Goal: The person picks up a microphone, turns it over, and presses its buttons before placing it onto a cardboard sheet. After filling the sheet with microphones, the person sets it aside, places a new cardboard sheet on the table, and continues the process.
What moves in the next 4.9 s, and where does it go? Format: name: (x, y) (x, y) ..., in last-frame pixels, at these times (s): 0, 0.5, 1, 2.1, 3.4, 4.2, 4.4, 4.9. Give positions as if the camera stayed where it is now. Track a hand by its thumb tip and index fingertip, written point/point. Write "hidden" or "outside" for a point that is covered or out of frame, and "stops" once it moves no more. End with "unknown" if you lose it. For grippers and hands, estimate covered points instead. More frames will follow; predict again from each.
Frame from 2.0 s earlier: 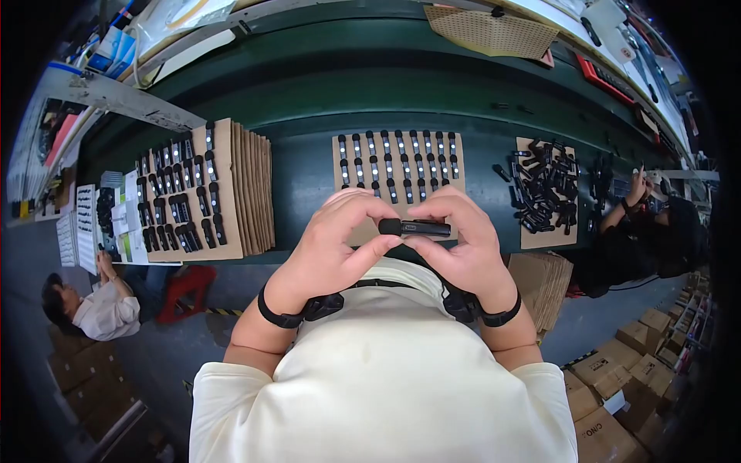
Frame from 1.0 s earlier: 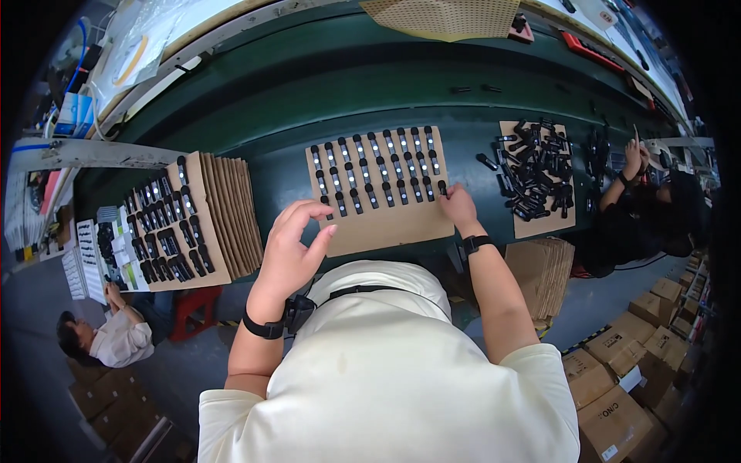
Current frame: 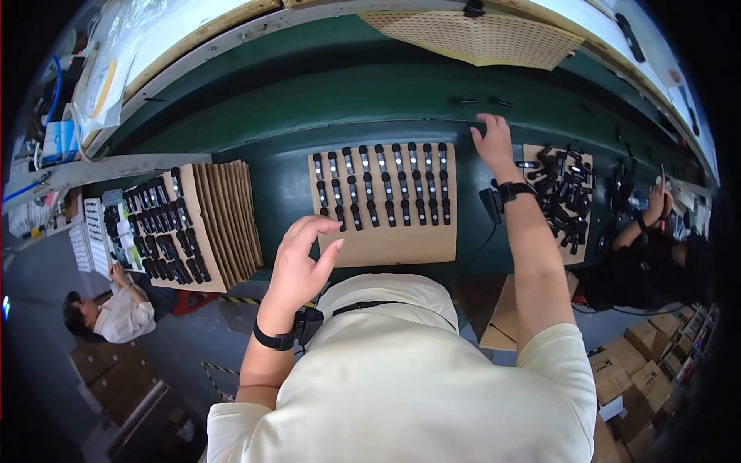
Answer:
small black microphone: (464, 101) (460, 105) (408, 233) (307, 366) (318, 249) (333, 244) stops
left hand: (338, 244)/(335, 228) (339, 240)/(333, 225) (369, 259)/(370, 230) (328, 335)/(319, 320) (323, 239)/(318, 231) (338, 233)/(333, 229) (338, 233)/(330, 228) (322, 218)/(315, 216)
right hand: (474, 130)/(480, 117) (458, 109)/(459, 99) (415, 235)/(416, 213) (348, 328)/(333, 329) (405, 261)/(400, 242) (415, 258)/(412, 247) (414, 257)/(412, 246) (431, 228)/(431, 218)

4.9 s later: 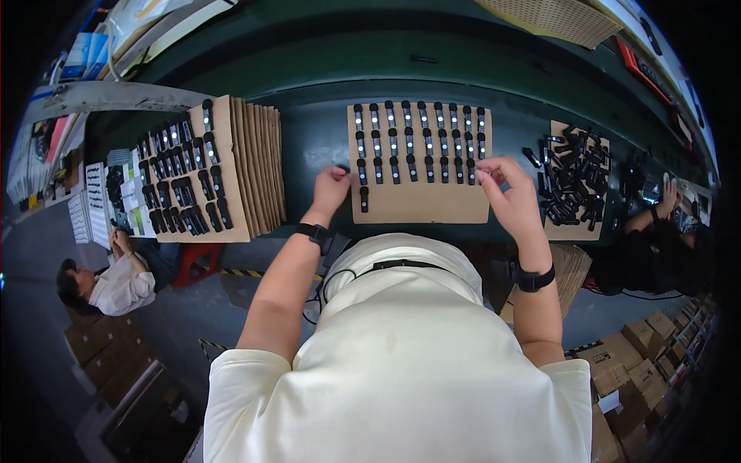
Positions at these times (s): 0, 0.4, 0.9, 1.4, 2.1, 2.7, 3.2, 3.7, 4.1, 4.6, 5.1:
small black microphone: (423, 59) (423, 59) (423, 59) (429, 86) (443, 176) (430, 229) (440, 215) (406, 189) (388, 197) (387, 195) (371, 201)
small black microphone: (541, 67) (541, 67) hidden hidden (514, 195) (502, 241) (498, 238) (424, 200) (395, 204) (393, 201) (378, 216)
left hand: (350, 175)/(342, 173) (336, 92)/(330, 89) (375, 67)/(371, 58) (382, 75)/(378, 68) (426, 196)/(426, 160) (419, 238)/(423, 215) (424, 230)/(423, 203) (368, 188)/(363, 172) (358, 201)/(354, 199) (362, 208)/(359, 207) (370, 225)/(371, 210)
right hand: (482, 175)/(481, 166) (530, 119)/(532, 109) (533, 88)/(538, 76) (514, 83)/(515, 73) (462, 199)/(467, 162) (445, 246)/(452, 211) (455, 227)/(460, 200) (414, 203)/(418, 190) (386, 210)/(397, 203) (384, 207)/(396, 201) (382, 219)/(383, 207)

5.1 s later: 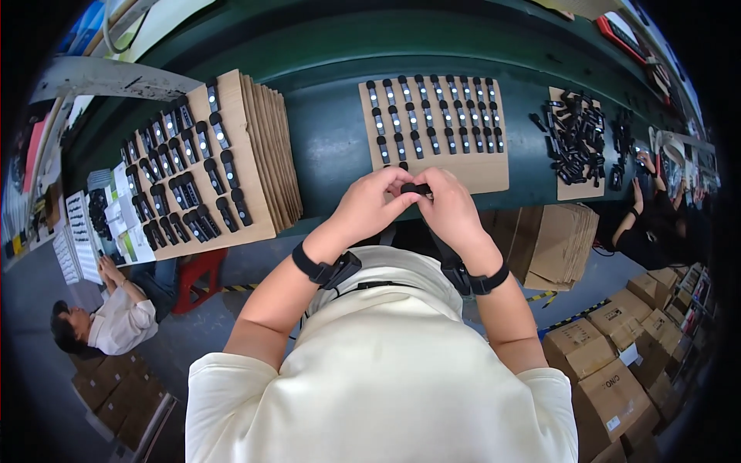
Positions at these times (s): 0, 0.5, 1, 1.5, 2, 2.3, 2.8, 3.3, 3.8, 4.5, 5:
small black microphone: (417, 189) (463, 237) (491, 256) (485, 253) (474, 261) (475, 253) (481, 257) (454, 183) (421, 175) stops
left hand: (412, 198)/(409, 183) (422, 230)/(429, 202) (437, 238)/(448, 216) (436, 244)/(438, 218) (441, 240)/(445, 223) (436, 229)/(443, 214) (435, 238)/(437, 208) (397, 188)/(395, 148) (339, 189)/(334, 164) (377, 167)/(379, 146) (406, 140)/(403, 126)
right hand: (420, 192)/(421, 179) (454, 230)/(458, 204) (462, 240)/(470, 213) (463, 237)/(463, 214) (460, 236)/(454, 211) (450, 218)/(447, 195) (470, 228)/(467, 202) (452, 189)/(455, 175) (414, 181)/(423, 179) (459, 176)/(465, 172) (536, 101)/(537, 92)

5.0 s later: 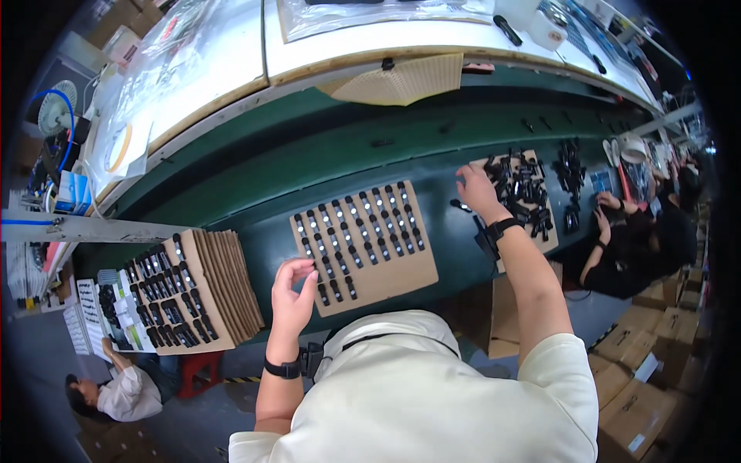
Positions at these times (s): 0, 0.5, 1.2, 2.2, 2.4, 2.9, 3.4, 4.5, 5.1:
small black microphone: (446, 127) (437, 125) hidden (296, 385) (284, 410) (293, 447) (287, 427) (284, 431) (272, 444)
small black microphone: (381, 144) (381, 144) (364, 137) (265, 393) (261, 411) (274, 410) (288, 398) (280, 390) (290, 396)
left hand: (313, 274)/(310, 263) (320, 285)/(315, 277) (334, 282)/(327, 274) (329, 328)/(316, 317) (323, 342)/(306, 336) (325, 356)/(309, 345) (339, 344)/(323, 339) (323, 347)/(309, 331) (326, 351)/(324, 339)
right hand: (460, 184)/(459, 175) (441, 138)/(436, 129) (372, 157)/(371, 149) (329, 326)/(337, 295) (322, 334)/(331, 313) (386, 327)/(379, 303) (343, 347)/(346, 308) (366, 335)/(350, 311) (365, 345)/(352, 333)

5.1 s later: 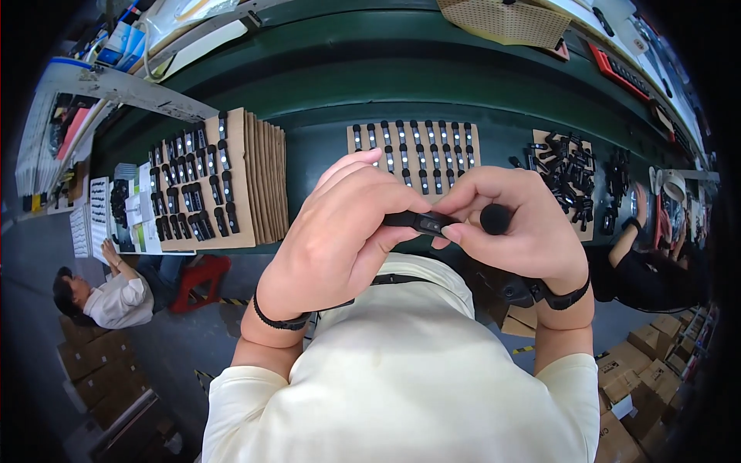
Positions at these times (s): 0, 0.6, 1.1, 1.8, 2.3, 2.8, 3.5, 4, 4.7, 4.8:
small black microphone: (496, 219) (498, 223) (501, 231) (497, 223) (502, 227) (532, 196) (517, 182) (526, 182) stops
small black microphone: (419, 221) (423, 224) (418, 222) (431, 220) (430, 220) (439, 209) (407, 175) (398, 166) (398, 174) (399, 174)
left hand: (403, 229)/(417, 204) (414, 233)/(418, 208) (404, 231)/(408, 206) (416, 233)/(413, 219) unknown
right hand: (454, 229)/(442, 211) (452, 231)/(446, 221) (459, 238)/(437, 208) (452, 230)/(443, 195) (459, 233)/(441, 194) (491, 192)/(477, 159) (517, 191)/(523, 182) (525, 120)/(524, 120) (544, 65)/(550, 58) (544, 65)/(549, 59)

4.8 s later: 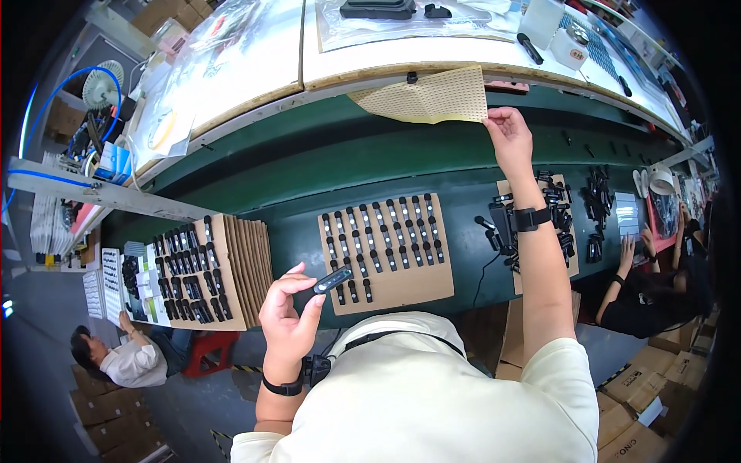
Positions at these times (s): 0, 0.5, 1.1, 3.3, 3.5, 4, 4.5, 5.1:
small black microphone: (331, 280) (344, 289) (342, 295) (351, 287) (347, 286) (347, 246) (414, 66) (369, 67)
tiny round sticker: hidden hidden hidden hidden (369, 276) (371, 245) (424, 75) (378, 76)
left hand: (321, 292)/(309, 281) (341, 305)/(326, 287) (342, 312)/(324, 294) unknown
right hand: (482, 119)/(486, 110) (486, 125)/(486, 115) (486, 123)/(488, 117) (373, 281)/(361, 259) (374, 275)/(358, 255) (393, 246)/(370, 232) (437, 90)/(433, 71) (392, 84)/(391, 69)

